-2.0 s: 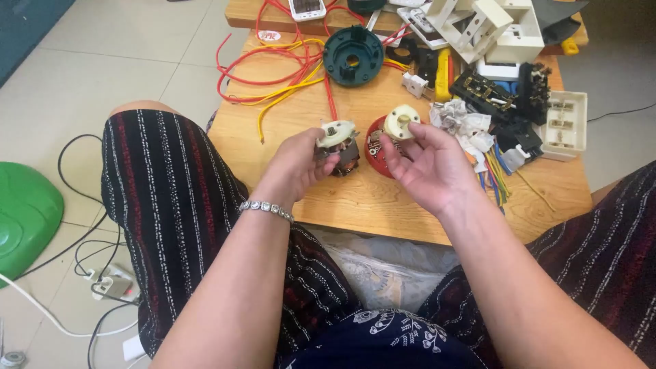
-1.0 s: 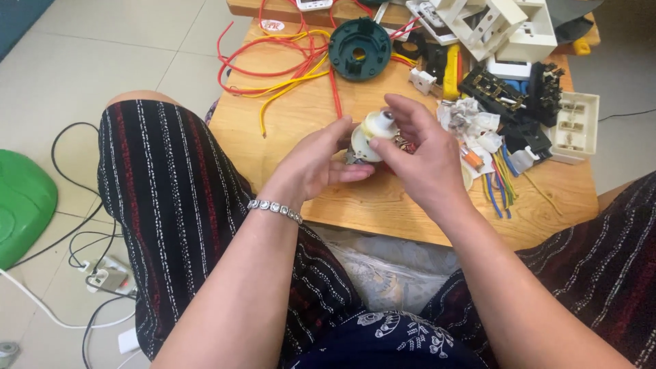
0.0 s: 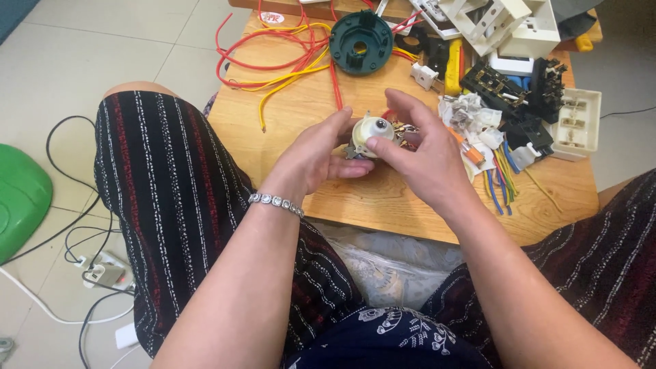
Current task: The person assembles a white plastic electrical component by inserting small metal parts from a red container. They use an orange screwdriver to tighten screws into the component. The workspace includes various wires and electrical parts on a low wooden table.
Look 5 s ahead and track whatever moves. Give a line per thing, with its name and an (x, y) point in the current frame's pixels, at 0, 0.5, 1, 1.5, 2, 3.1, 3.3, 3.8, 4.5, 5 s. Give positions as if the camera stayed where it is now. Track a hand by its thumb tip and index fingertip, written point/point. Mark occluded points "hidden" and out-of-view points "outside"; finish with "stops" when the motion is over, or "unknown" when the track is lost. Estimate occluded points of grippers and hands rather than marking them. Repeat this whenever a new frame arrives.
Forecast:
white plastic gear hub with metal shaft: (376, 131) (374, 131) (370, 130) (359, 120) (360, 117) (371, 124) (375, 130) (379, 129) stops
round white plastic gear cover: hidden (460, 175) (460, 175) (460, 175) (446, 164) (418, 105) (408, 114) (376, 135) stops
left hand: (346, 107)/(362, 121) (345, 107)/(361, 119) (343, 108)/(360, 119) (343, 107)/(353, 122) (344, 101)/(345, 118) (345, 115)/(368, 122) (350, 118)/(373, 124) (355, 114)/(370, 123) (352, 111)/(364, 120) (354, 110)/(362, 120)
right hand: (367, 144)/(389, 95) (363, 142)/(389, 120) (383, 130)/(389, 126) (446, 138)/(453, 129) (445, 183)/(451, 183) (432, 106)/(425, 91) (422, 109)/(412, 92) (385, 125)/(389, 115) (362, 162)/(387, 106) (359, 162)/(384, 114)

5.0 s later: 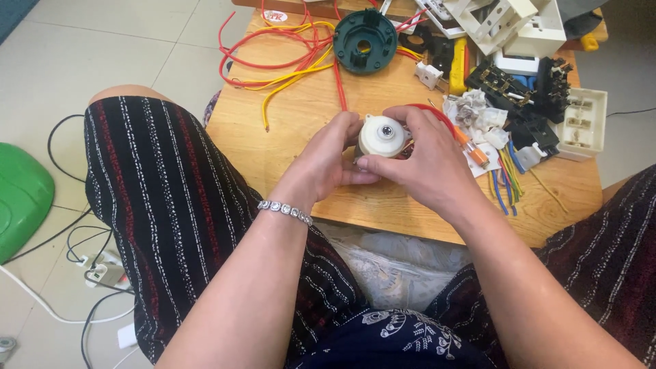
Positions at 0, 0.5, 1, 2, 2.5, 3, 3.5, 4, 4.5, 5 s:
small electric motor with white end plate: (362, 155) (361, 152) (347, 144) (364, 154) (359, 138) (353, 121) (347, 104) (355, 101) stops
white plastic gear hub with metal shaft: (385, 131) (381, 125) (356, 109) (370, 130) (364, 145) (370, 139) (362, 130) (372, 130) stops
round white plastic gear cover: (382, 137) (378, 133) (356, 119) (368, 131) (361, 139) (365, 132) (358, 124) (368, 124) stops
left hand: (357, 111)/(365, 121) (361, 103)/(367, 117) (347, 104)/(349, 114) (357, 129)/(355, 117) (372, 162)/(364, 116) (378, 149)/(366, 111) (371, 137)/(353, 103) (378, 134)/(362, 104) stops
right hand: (362, 164)/(388, 115) (359, 169)/(397, 98) (385, 134)/(406, 112) (382, 131)/(383, 119) (379, 140)/(373, 118) (384, 137)/(379, 118) (446, 128)/(440, 118) (448, 141)/(420, 141) (448, 142)/(421, 135) (443, 145)/(413, 148)

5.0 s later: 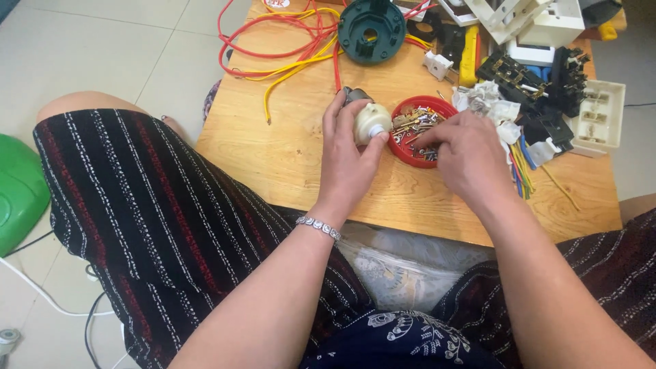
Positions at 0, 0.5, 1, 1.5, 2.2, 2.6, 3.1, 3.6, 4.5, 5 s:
right hand: (450, 144)/(419, 147) (447, 147)/(418, 153) (454, 141)/(427, 142) (449, 144)/(422, 143) (453, 144)/(422, 143) (462, 140)/(431, 152) (457, 151)/(422, 163) (443, 151)/(412, 163) (444, 150)/(416, 151) (443, 149)/(412, 152)

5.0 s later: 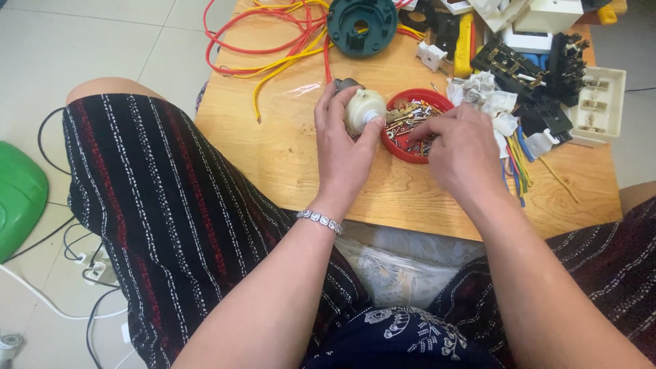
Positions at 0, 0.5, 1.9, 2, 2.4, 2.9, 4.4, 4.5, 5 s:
round white plastic gear cover: (366, 110) (365, 110) (366, 111) (365, 112) (366, 112) (367, 111) (342, 95) stops
left hand: (381, 118)/(359, 87) (379, 117)/(357, 86) (379, 119)/(358, 88) (380, 119)/(358, 88) (379, 119)/(358, 89) (381, 118)/(358, 87) (343, 91)/(326, 81) stops
right hand: (444, 136)/(413, 140) (449, 135)/(422, 136) (409, 143)/(410, 139) (408, 142)/(408, 140) (408, 140)/(410, 139) (427, 135)/(420, 133) (456, 142)/(422, 146) (445, 150)/(414, 153) (442, 141)/(408, 143)

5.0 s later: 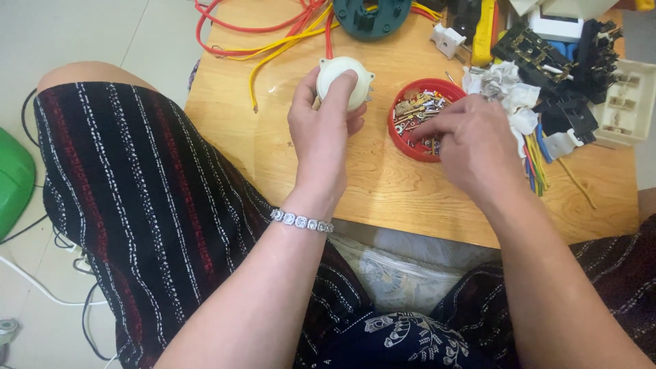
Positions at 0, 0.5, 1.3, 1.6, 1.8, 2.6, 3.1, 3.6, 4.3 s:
right hand: (456, 135)/(418, 137) (442, 130)/(412, 128) (460, 122)/(427, 116) (463, 123)/(429, 124) (462, 126)/(427, 116) (474, 123)/(444, 117) (475, 122)/(449, 113) (473, 122)/(450, 117) (476, 124)/(448, 119)

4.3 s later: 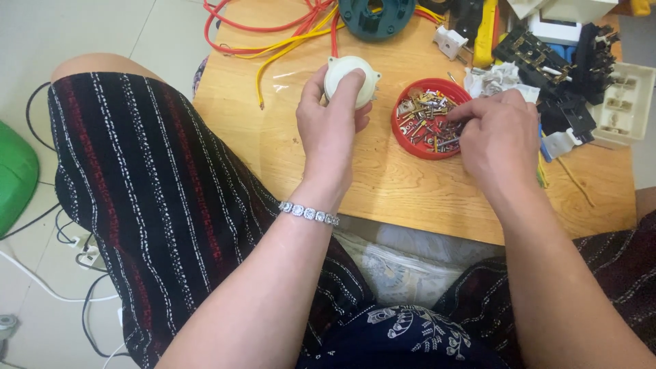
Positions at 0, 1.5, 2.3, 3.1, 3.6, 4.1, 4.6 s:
right hand: (480, 125)/(452, 120) (482, 121)/(454, 126) (465, 134)/(429, 138) (441, 136)/(425, 138) (459, 134)/(428, 140) (453, 124)/(443, 120) (432, 132)/(431, 130)

